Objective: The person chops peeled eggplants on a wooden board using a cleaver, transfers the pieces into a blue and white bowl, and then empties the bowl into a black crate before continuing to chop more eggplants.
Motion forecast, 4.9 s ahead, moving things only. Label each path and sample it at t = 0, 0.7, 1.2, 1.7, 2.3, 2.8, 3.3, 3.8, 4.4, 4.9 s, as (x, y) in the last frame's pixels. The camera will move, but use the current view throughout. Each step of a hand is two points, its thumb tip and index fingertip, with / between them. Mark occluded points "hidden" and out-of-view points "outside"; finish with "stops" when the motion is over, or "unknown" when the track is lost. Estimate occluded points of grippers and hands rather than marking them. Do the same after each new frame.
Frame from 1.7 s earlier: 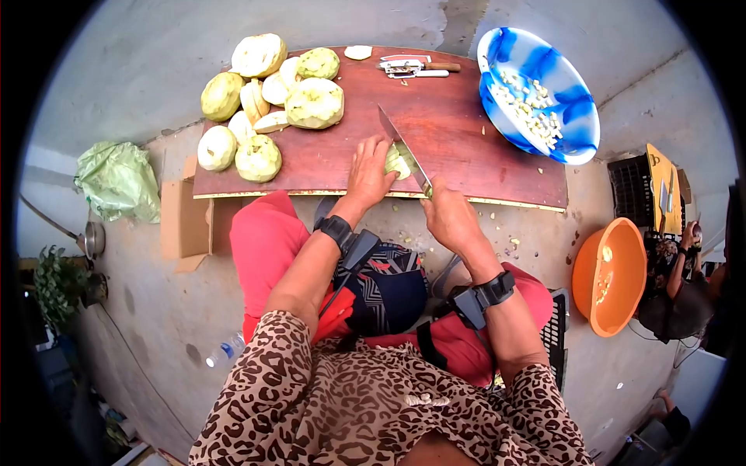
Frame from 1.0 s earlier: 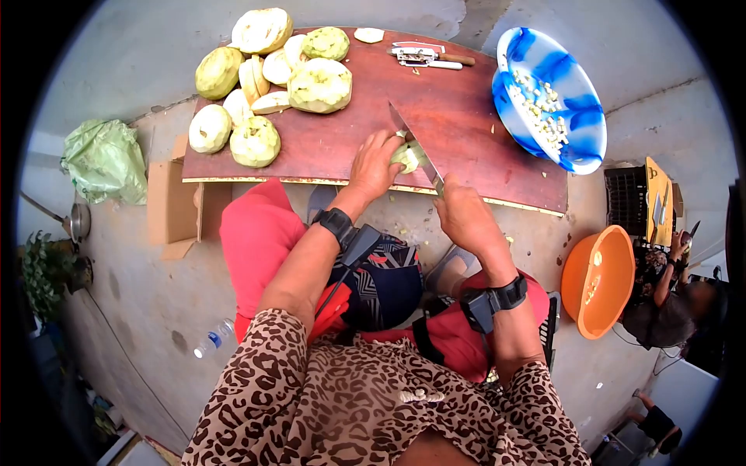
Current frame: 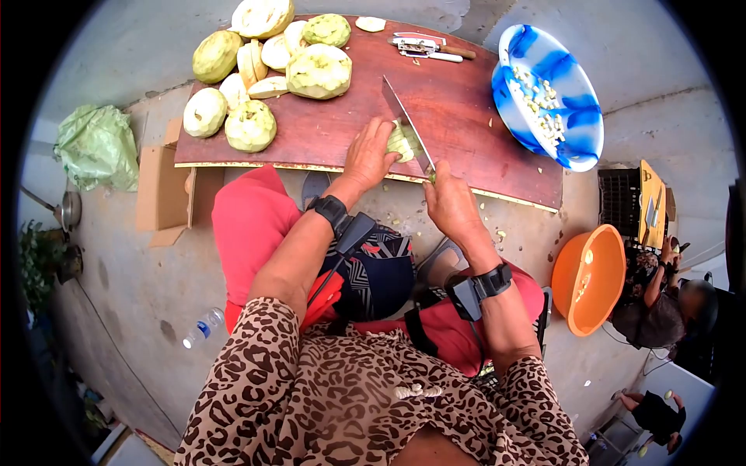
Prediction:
cleaver with green handle: (410, 128) (404, 135) (405, 128) (399, 137) (400, 131) (393, 135) (391, 125) (431, 121) (428, 133) (457, 177)
left hand: (396, 155)/(393, 126) (395, 154)/(395, 130) (393, 155)/(389, 125) (389, 155)/(387, 131) (388, 156)/(386, 131) (385, 155)/(380, 134) (387, 155)/(383, 134) (389, 132)/(376, 116) (361, 78)/(400, 92) (411, 126)/(395, 100)
right hand: (428, 184)/(439, 180) (424, 183)/(433, 179) (421, 185)/(433, 178) (428, 190)/(432, 185) (416, 183)/(427, 177) (415, 189)/(425, 180) (411, 177)/(419, 168) (430, 157)/(430, 159) (442, 174)/(438, 175) (441, 216)/(446, 213)

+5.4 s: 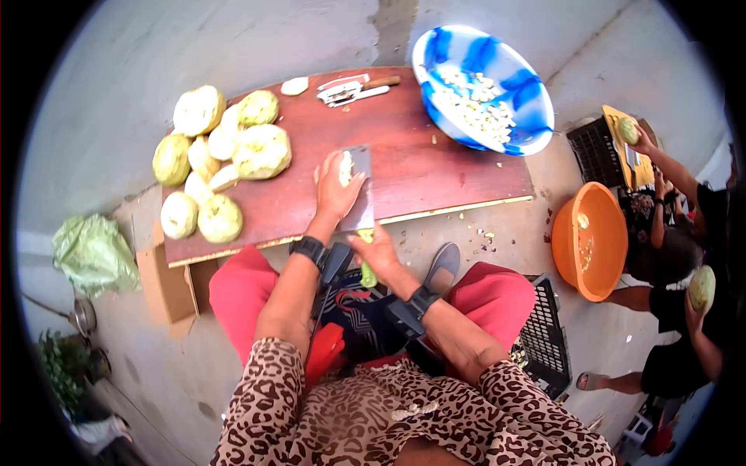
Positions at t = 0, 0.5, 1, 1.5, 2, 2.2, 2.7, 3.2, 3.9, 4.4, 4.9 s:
cleaver with green handle: (360, 196) (413, 133) (531, 85) (526, 99) (537, 98) (545, 98) (512, 106) (504, 149) (540, 120) (480, 104) (351, 117)
bunch of cut eggplant strips: (346, 169) (400, 98) (511, 112) hidden hidden hidden hidden hidden hidden hidden hidden
left hand: (362, 176)/(344, 155) (406, 111)/(392, 84) (482, 92)/(486, 78) (478, 102)/(506, 79) (446, 121)/(453, 106) (429, 154)/(432, 140) (367, 193)/(363, 183) (330, 213)/(330, 208) (465, 96)/(463, 84) (386, 188)/(385, 175) (227, 218)/(203, 205)
right hand: (349, 237)/(352, 226) (390, 179)/(394, 165) (520, 134)/(533, 126) (515, 143)/(525, 138) (513, 140)/(520, 136) (517, 140)/(523, 137) (495, 131)/(505, 129) (492, 137)/(496, 134) (513, 134)/(526, 133) (466, 141)/(477, 131) (384, 178)/(392, 163)

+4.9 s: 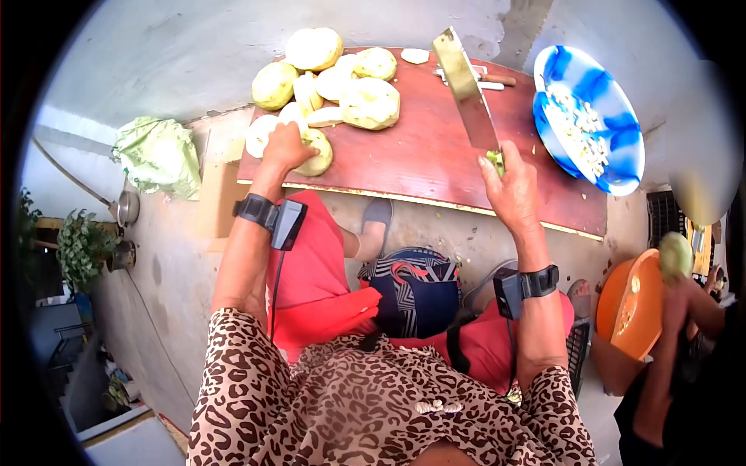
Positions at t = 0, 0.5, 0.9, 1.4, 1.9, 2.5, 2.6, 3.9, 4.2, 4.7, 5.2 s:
cleaver with green handle: (469, 96) (460, 99) (470, 102) (462, 111) (461, 107) (465, 106) (469, 106) (474, 106) (473, 110) (484, 140) (477, 158)
round peeled green eggplant: (309, 151) (330, 159) (383, 160) (383, 158) (325, 155) (315, 153) stops
pale peeled eggplant wedge: (325, 116) (325, 116) (325, 116) (325, 116) (325, 116) (329, 113) (331, 112) (328, 90) (373, 92) (442, 153) (451, 157)
left hand: (315, 152)/(295, 134) (344, 168)/(314, 142) (396, 178)/(371, 140) (394, 185)/(378, 130) (332, 180)/(331, 130) (323, 126)/(323, 118) (324, 123)/(323, 114) (324, 93)/(330, 92) (384, 99)/(393, 96) (447, 154)/(442, 157) (448, 154)/(437, 143)
right hand: (482, 160)/(493, 150) (479, 158)/(491, 152) (487, 157)/(499, 155) (480, 163)/(491, 159) (480, 158)/(491, 151) (486, 158)/(494, 150) (488, 157)/(497, 151) (493, 157)/(504, 154) (492, 163)/(503, 157) (495, 188)/(506, 186) (492, 203)/(500, 201)

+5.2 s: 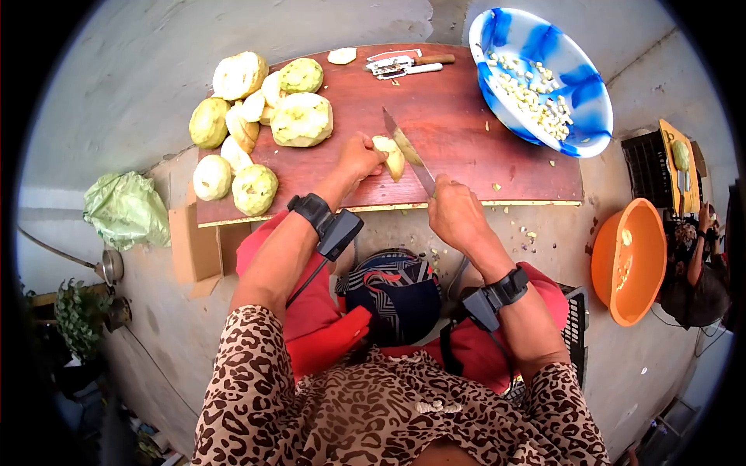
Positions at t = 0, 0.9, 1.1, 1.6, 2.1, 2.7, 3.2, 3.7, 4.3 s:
cleaver with green handle: (410, 155) (400, 152) (396, 144) (396, 149) (393, 151) (392, 147) (389, 156) (391, 151) (400, 147)
left hand: (386, 154)/(372, 146) (386, 159)/(389, 144) (383, 160)/(388, 146) (384, 162)/(384, 146) (384, 162)/(386, 147) (385, 161)/(380, 147) (384, 162)/(380, 149) (385, 164)/(379, 148) (372, 161)/(371, 145)
right hand: (436, 198)/(445, 195) (433, 202)/(432, 192) (426, 204)/(425, 193) (430, 205)/(429, 196) (425, 206)/(424, 198) (426, 206)/(426, 197) (425, 214)/(423, 202) (421, 209)/(422, 199) (424, 200)/(431, 198)

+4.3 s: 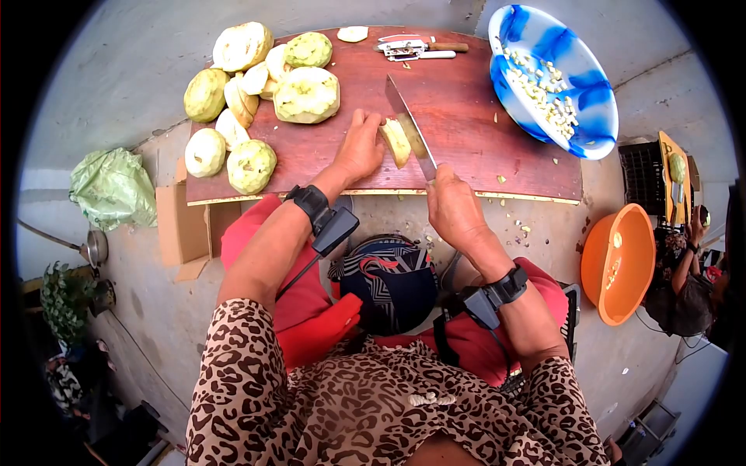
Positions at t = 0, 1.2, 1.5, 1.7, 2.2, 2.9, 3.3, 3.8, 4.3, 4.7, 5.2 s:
cleaver with green handle: (411, 129) (409, 133) (394, 144) (388, 148) (387, 149) (397, 130) (434, 117) (433, 136) (428, 142) (424, 133) (421, 143)
pale peeled eggplant wedge: (395, 141) (386, 148) (391, 145) (392, 144) (390, 148) (390, 146) (400, 150) (413, 148) stops
left hand: (377, 143)/(377, 125) (373, 160)/(371, 155) (378, 160)/(371, 151) (377, 158)/(370, 148) (376, 158)/(371, 146) (373, 156)/(376, 129) (381, 151)/(409, 135) (409, 160)/(404, 137) (413, 164)/(410, 140) (411, 166)/(410, 137) (404, 164)/(409, 143)
right hand: (433, 187)/(441, 186) (435, 190)/(441, 187) (431, 205)/(432, 198) (429, 209)/(428, 199) (426, 210)/(424, 200) (419, 193)/(427, 188) (444, 178)/(454, 177) (452, 189)/(456, 184) (456, 199)/(457, 192) (447, 194)/(449, 186) (444, 197)/(452, 195)

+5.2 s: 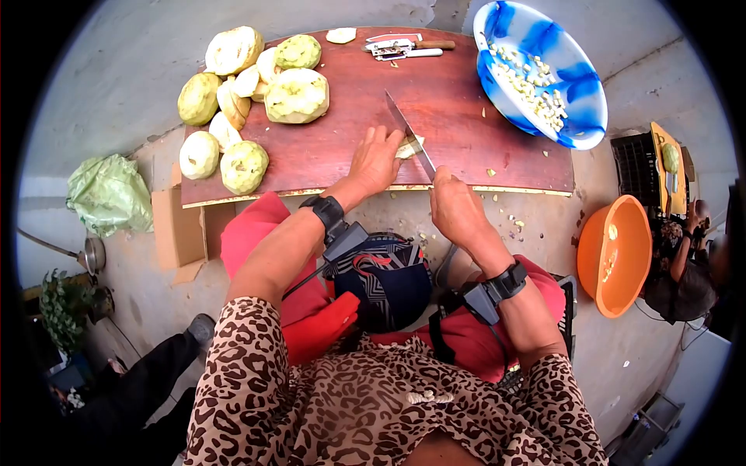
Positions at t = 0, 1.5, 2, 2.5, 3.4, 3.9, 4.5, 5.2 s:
cleaver with green handle: (411, 137) (399, 130) (397, 139) (393, 144) (389, 147) (386, 147) (387, 145) (447, 154)
left hand: (396, 159)/(401, 139) (388, 160)/(389, 139) (386, 159)/(390, 143) (385, 159)/(384, 143) (381, 164)/(383, 152) (380, 162)/(377, 149) (383, 164)/(379, 150) (421, 156)/(403, 122)
right hand: (436, 190)/(445, 188) (430, 190)/(434, 184) (424, 193)/(429, 188) (427, 205)/(426, 195) (414, 197)/(417, 191) (416, 202)/(421, 196) (414, 198)/(420, 192) (450, 195)/(449, 188)

